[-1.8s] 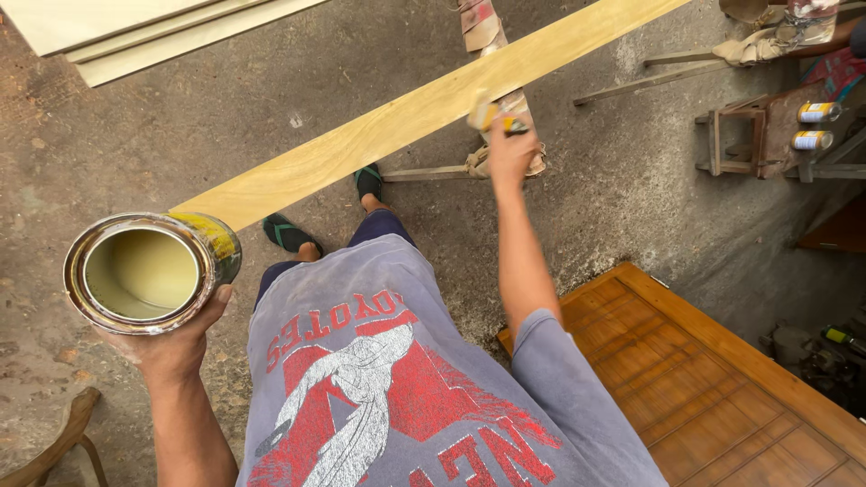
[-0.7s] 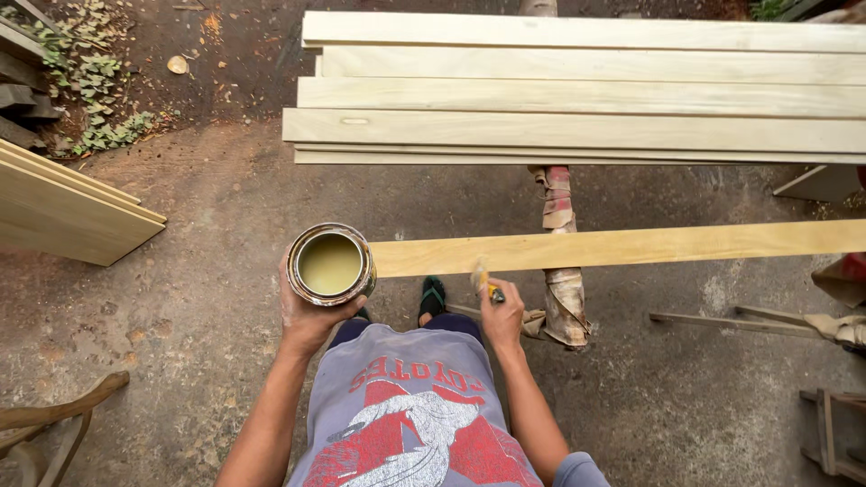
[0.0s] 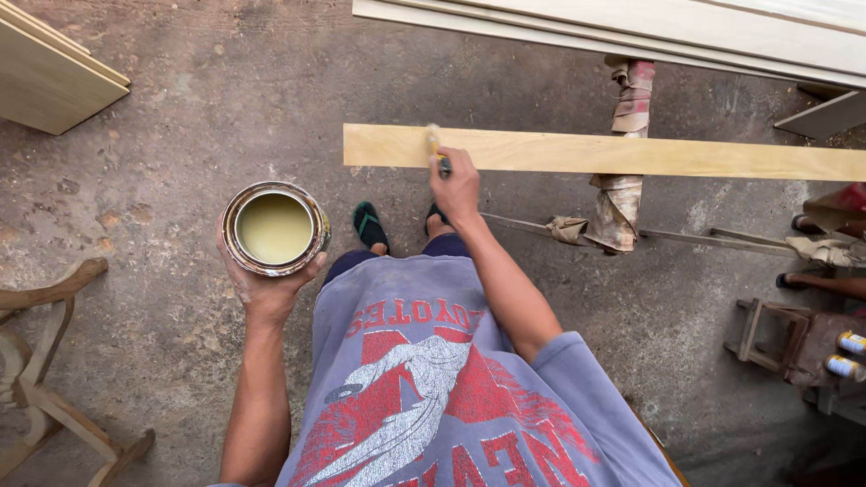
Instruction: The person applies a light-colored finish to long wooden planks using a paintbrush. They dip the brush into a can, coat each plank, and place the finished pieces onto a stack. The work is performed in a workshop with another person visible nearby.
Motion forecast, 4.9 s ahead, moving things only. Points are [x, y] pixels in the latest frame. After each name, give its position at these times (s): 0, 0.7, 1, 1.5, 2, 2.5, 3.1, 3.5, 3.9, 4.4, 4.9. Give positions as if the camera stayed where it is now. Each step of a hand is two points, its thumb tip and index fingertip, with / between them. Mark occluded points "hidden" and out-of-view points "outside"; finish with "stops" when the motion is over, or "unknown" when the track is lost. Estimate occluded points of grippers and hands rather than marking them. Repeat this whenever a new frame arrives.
open yellow and green metal can: [275, 230] [427, 267] [552, 219] [691, 214] [760, 187] outside outside outside [864, 70] [846, 55] [819, 33]
yellow-handled paintbrush: [438, 153] [723, 213] [682, 321] [745, 349] outside outside outside outside outside outside outside
left hand: [327, 260]/[233, 214] [451, 297]/[394, 251] [570, 265]/[543, 196] [679, 260]/[710, 181] [750, 231]/[785, 145] [862, 149]/outside outside outside [857, 111]/outside [840, 101]/[863, 12] [827, 72]/outside
right hand: [438, 157]/[444, 149] [726, 215]/[731, 215] [693, 324]/[691, 320] [765, 370]/[759, 360] outside outside outside outside outside outside outside

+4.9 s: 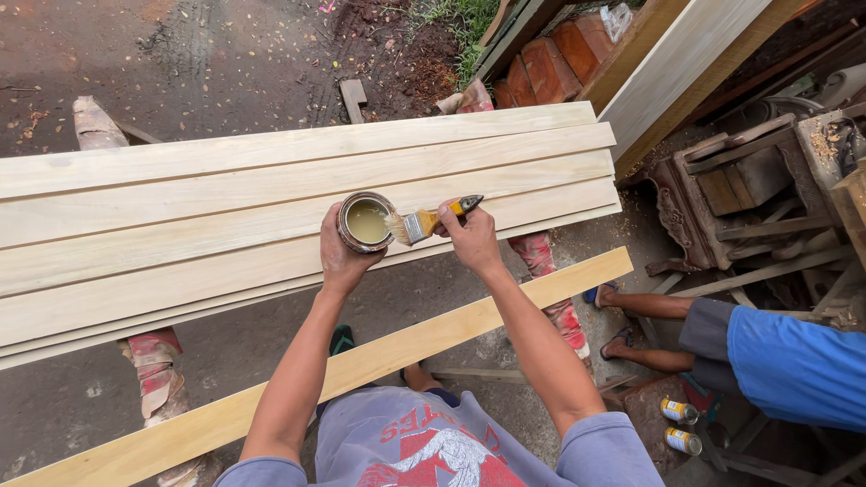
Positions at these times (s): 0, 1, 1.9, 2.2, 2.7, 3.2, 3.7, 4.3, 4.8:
yellow-handled paintbrush: [429, 222] [432, 224] [430, 219] [469, 249] [622, 335] [646, 328] [657, 304] [648, 312] [654, 320]
long narrow wooden plank: [345, 371] [345, 371] [345, 371] [345, 371] [384, 345] [384, 338] [380, 341] [369, 358] [361, 365]
left hand: [384, 247]/[339, 203] [380, 240]/[329, 203] [391, 242]/[344, 201] [374, 250]/[319, 220] [368, 374]/[364, 329] [363, 378]/[365, 333] [362, 377]/[365, 336] [360, 383]/[363, 339] [350, 407]/[348, 355]
right hand: [441, 206]/[439, 210] [440, 217]/[440, 215] [444, 216]/[443, 215] [490, 250]/[485, 248] [638, 343]/[626, 340] [663, 339]/[648, 336] [678, 302]/[666, 304] [664, 303]/[657, 306] [667, 328]/[664, 329]

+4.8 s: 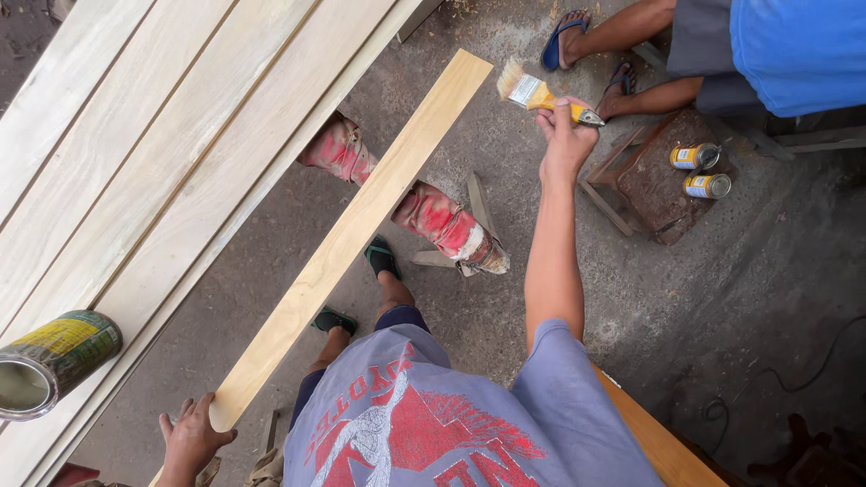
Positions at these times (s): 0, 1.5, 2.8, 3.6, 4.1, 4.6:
yellow-handled paintbrush: [544, 97] [505, 20] [148, 459] [213, 361] [259, 286] [196, 361]
long narrow wooden plank: [264, 354] [257, 337] [214, 367] [213, 353] [225, 330] [203, 356]
left hand: [238, 437]/[212, 392] [215, 407]/[209, 397] [172, 444]/[154, 441] [168, 429]/[164, 425] [170, 429]/[168, 425] [157, 429]/[154, 425]
right hand: [564, 103]/[566, 100] [518, 14]/[520, 14] [171, 459]/[149, 460] [231, 363]/[213, 358] [262, 298]/[267, 286] [207, 367]/[205, 356]

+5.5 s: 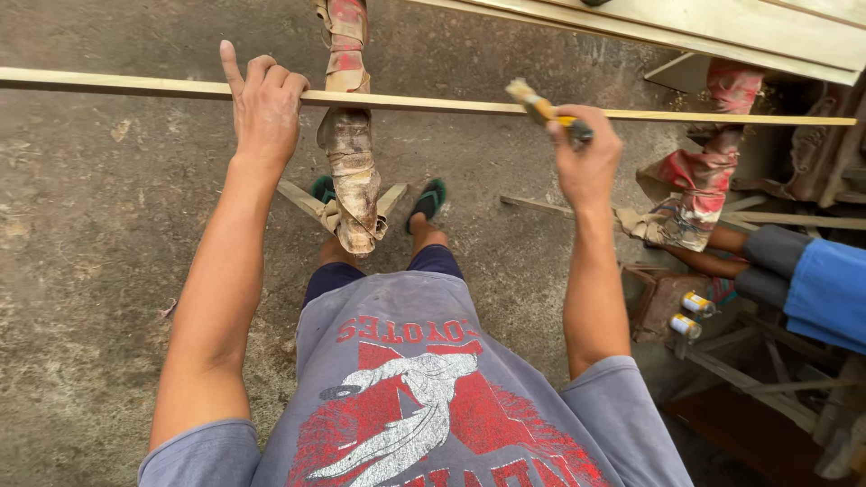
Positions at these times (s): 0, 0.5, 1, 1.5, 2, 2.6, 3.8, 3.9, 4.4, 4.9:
yellow-handled paintbrush: [547, 112] [501, 106] [596, 116] [634, 131] [475, 133] [427, 114] [321, 103] [322, 105] [301, 114] outside
long narrow wooden plank: [379, 101] [391, 96] [441, 102] [441, 113] [402, 117] [364, 87] [393, 98] [381, 100] [302, 115] [193, 143]
left hand: [290, 92]/[300, 95] [280, 84]/[295, 85] [290, 107]/[297, 104] [314, 115]/[319, 113] [299, 135]/[301, 90] [122, 86]/[129, 83] [165, 89]/[168, 84] [144, 105]/[146, 71] outside outside
right hand: [551, 125]/[563, 114] [502, 117]/[508, 98] [590, 123]/[600, 117] [631, 138]/[642, 129] [477, 145]/[484, 130] [426, 111]/[437, 113] [328, 121]/[337, 107] [325, 118]/[333, 103] [296, 114]/[306, 99] outside

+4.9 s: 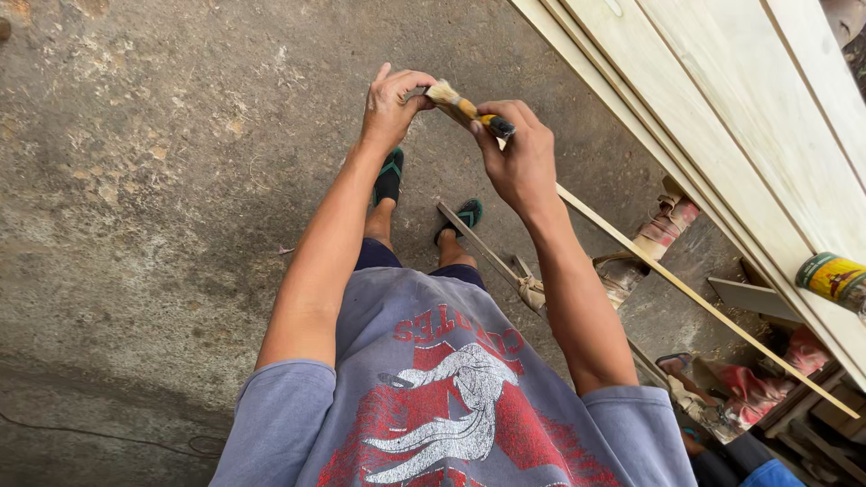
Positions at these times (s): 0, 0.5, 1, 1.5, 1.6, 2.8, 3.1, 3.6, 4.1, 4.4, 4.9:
yellow-handled paintbrush: [468, 110] [556, 172] [646, 227] [685, 256] [650, 236] [526, 160] [668, 250] [591, 442] [566, 452] [573, 450] [588, 434]
long narrow wooden plank: [629, 246] [651, 242] [747, 255] [798, 287] [794, 280] [789, 313] [838, 337] [785, 336] [843, 317] stops
left hand: [432, 98]/[434, 84] [421, 99]/[424, 83] [415, 80]/[424, 69] [413, 76]/[425, 66] [411, 75]/[424, 69] [467, 113]/[480, 102] [478, 112]/[487, 105] [531, 158]/[522, 147] [651, 198]/[652, 176] [702, 224]/[685, 216] [715, 216]/[700, 209]
right hand: [472, 119]/[481, 103] [552, 178]/[562, 166] [644, 235]/[658, 229] [675, 254]/[685, 252] [659, 257]/[670, 254] [523, 179]/[538, 167] [674, 259]/[674, 253] [608, 441]/[599, 447] [578, 451]/[568, 455] [584, 454]/[578, 452] [596, 443]/[590, 439]

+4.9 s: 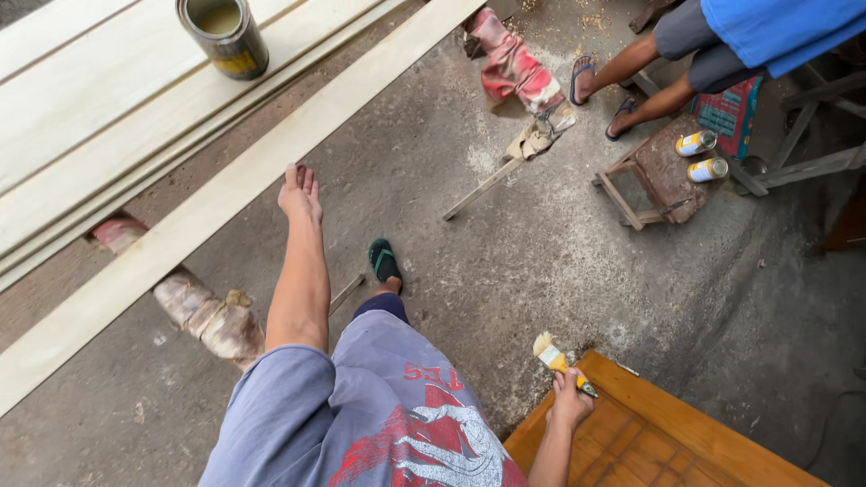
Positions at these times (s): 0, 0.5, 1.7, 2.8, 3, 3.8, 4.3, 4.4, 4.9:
open yellow and green metal can: [223, 32] [223, 32] [223, 32] [217, 158] [221, 159] [223, 161] [223, 161] [223, 161] hidden
yellow-handled paintbrush: [563, 365] [604, 236] [125, 168] [164, 142] [172, 145] [557, 161] [549, 130] [493, 166] [563, 113]
long narrow wooden plank: [250, 176] [328, 200] [193, 370] [173, 351] [173, 351] [349, 248] [404, 220] [405, 214] [421, 207]
left hand: [289, 159]/[298, 161] [318, 224]/[323, 220] [196, 410]/[210, 404] [242, 186]/[148, 153] [240, 186]/[146, 153] [426, 237]/[427, 204] [441, 215]/[440, 209] [442, 215]/[443, 207] [443, 216]/[447, 205]
right hand: [575, 364]/[576, 362] [619, 242]/[621, 236] [118, 172]/[125, 158] [158, 135]/[168, 128] [165, 139]/[172, 131] [560, 163]/[565, 159] [551, 135]/[554, 126] [504, 177]/[505, 166] [579, 112]/[581, 104]

